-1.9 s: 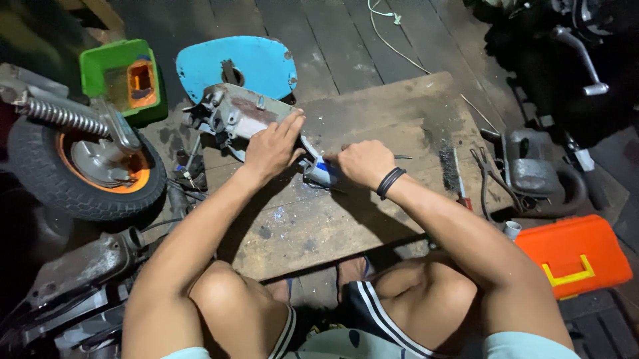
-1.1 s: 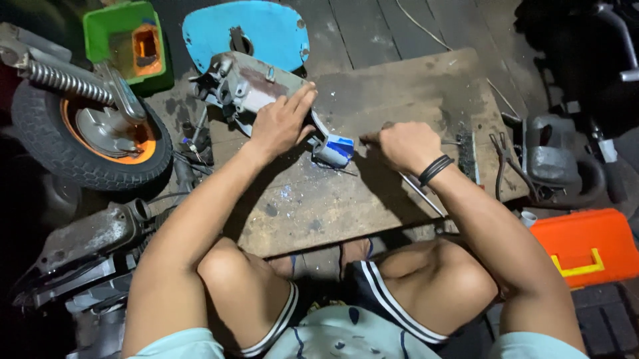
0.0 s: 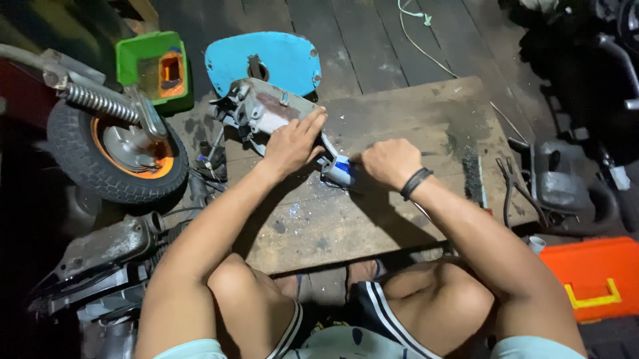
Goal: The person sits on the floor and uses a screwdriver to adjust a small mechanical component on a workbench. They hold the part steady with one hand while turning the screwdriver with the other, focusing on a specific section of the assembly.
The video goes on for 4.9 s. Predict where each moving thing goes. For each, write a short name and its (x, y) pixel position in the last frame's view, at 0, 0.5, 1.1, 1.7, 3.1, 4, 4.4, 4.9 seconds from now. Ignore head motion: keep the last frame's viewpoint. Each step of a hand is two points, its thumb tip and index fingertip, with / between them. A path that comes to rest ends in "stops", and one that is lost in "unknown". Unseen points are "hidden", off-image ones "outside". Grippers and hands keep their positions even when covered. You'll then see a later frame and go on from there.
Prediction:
dark flat metal scraper with thin tang: (393, 155) (387, 157) (383, 156) (379, 160) (381, 151) (398, 166) stops
left hand: (321, 150)/(326, 113) (320, 149)/(326, 113) (320, 149)/(326, 113) (320, 149)/(326, 112) (318, 149)/(324, 113) (316, 152)/(322, 115) (307, 154)/(305, 126) (314, 143)/(302, 131)
right hand: (371, 158)/(381, 168) (368, 157)/(378, 167) (364, 158)/(373, 167) (357, 157)/(366, 166) (353, 152)/(361, 160) (369, 168)/(373, 170) (370, 169)/(363, 166) (364, 168)/(367, 164)

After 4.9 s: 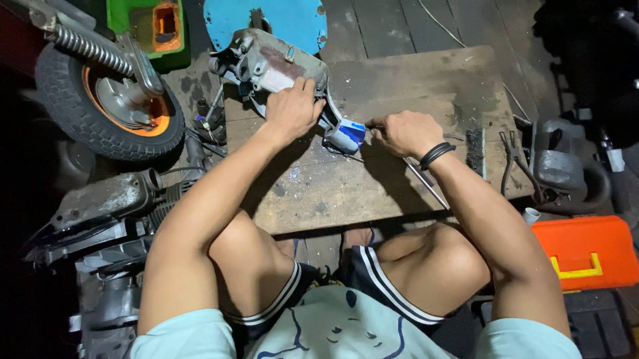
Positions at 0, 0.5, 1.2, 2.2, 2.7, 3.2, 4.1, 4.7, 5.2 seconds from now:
right hand: (374, 132)/(377, 129) (372, 128)/(374, 130) (385, 128)/(396, 134) (384, 133)/(380, 131) (386, 133)/(382, 129) (386, 128)/(394, 136) (385, 128)/(391, 137) (375, 125)/(376, 131) (384, 124)/(392, 138)

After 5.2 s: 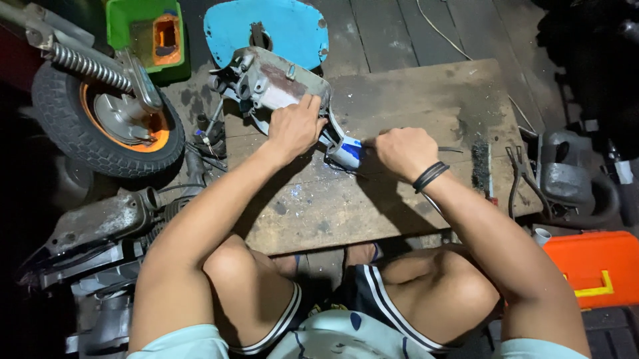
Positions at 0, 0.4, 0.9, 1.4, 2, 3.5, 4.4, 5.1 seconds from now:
dark flat metal scraper with thin tang: (409, 147) (407, 146) (394, 139) (389, 145) (395, 139) (416, 141) (410, 133) (404, 130)
right hand: (386, 143)/(394, 156) (381, 144)/(389, 155) (365, 142)/(361, 147) (363, 144)/(362, 150) (357, 143)/(358, 138) (377, 152)/(390, 154) (377, 142)/(390, 143) (373, 149)/(383, 138)

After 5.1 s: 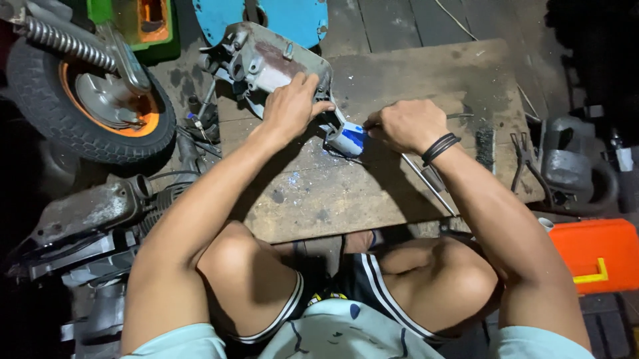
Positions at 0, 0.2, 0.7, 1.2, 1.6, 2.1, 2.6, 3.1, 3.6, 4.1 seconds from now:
right hand: (379, 140)/(390, 128) (383, 142)/(389, 129) (374, 135)/(374, 128) (374, 138)/(378, 129) (368, 132)/(376, 124) (372, 130)/(377, 127) (369, 133)/(367, 125) (381, 133)/(378, 128) (385, 130)/(394, 131) (371, 137)/(382, 131)

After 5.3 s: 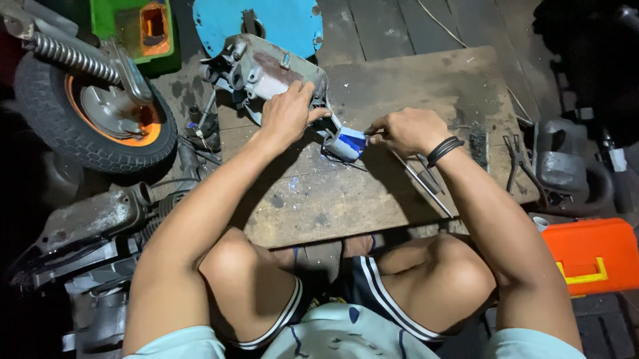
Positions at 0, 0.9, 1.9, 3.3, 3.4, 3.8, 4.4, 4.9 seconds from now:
dark flat metal scraper with thin tang: (415, 128) (401, 124) (409, 123) (386, 116) (380, 118) (401, 133) (414, 124) (408, 124)
left hand: (328, 112)/(308, 100) (327, 113)/(308, 100) (329, 113)/(308, 101) (326, 114)/(308, 100) (326, 115)/(307, 101) (337, 126)/(334, 96) (344, 149)/(343, 117) (358, 125)/(358, 121)
right hand: (380, 139)/(373, 133) (366, 139)/(365, 132) (372, 136)/(369, 132) (340, 131)/(352, 126) (345, 121)/(344, 112) (370, 125)/(367, 120) (385, 125)/(385, 108) (375, 131)/(377, 125)

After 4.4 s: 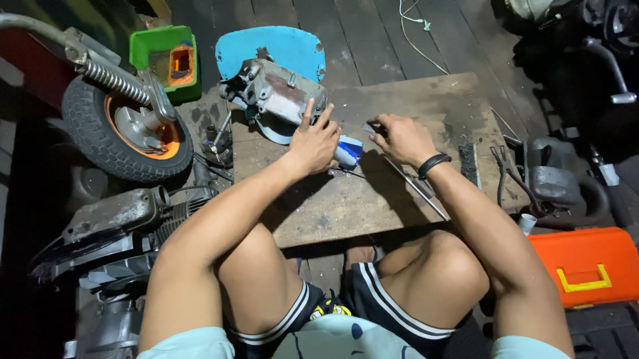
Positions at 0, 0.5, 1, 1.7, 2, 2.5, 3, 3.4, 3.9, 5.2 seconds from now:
dark flat metal scraper with thin tang: (399, 136) (394, 135) (387, 81) (423, 84) (421, 85) (409, 113) (389, 143) (382, 149) (374, 151) (374, 143)
left hand: (340, 159)/(339, 132) (352, 138)/(351, 135) (356, 109)/(355, 107) (358, 166)/(360, 134) (356, 176)/(363, 145) (356, 168)/(360, 147) (354, 164)/(360, 148) (352, 155)/(353, 148) (347, 141)/(349, 143) (346, 140)/(347, 142)
right hand: (374, 137)/(374, 123) (365, 140)/(368, 137) (380, 108)/(384, 104) (395, 96)/(392, 99) (396, 98)/(395, 102) (384, 117)/(386, 114) (370, 140)/(371, 136) (366, 152)/(364, 148) (374, 157)/(366, 144) (372, 151)/(365, 140)

